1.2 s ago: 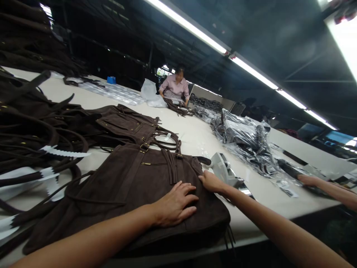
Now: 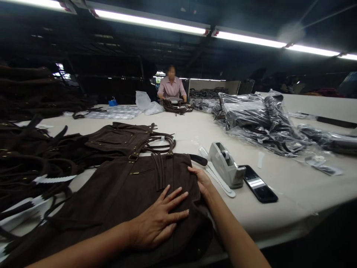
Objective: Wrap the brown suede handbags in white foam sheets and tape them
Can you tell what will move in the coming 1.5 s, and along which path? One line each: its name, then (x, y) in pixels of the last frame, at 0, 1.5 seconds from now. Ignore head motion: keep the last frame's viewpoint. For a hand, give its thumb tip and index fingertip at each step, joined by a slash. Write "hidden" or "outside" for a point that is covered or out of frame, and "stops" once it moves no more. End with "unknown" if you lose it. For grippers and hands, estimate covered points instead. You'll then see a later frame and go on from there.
right hand: (187, 169)/(184, 168) (186, 164)/(188, 161)

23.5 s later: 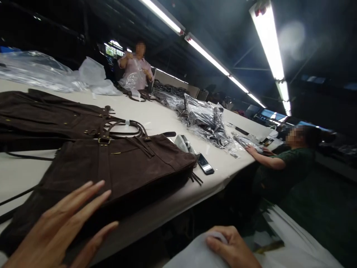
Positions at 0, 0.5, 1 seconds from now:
white foam sheet: (195, 255) (157, 219) (104, 251)
right hand: (208, 234)/(207, 242) (183, 176)/(176, 170) (187, 204)/(175, 181)

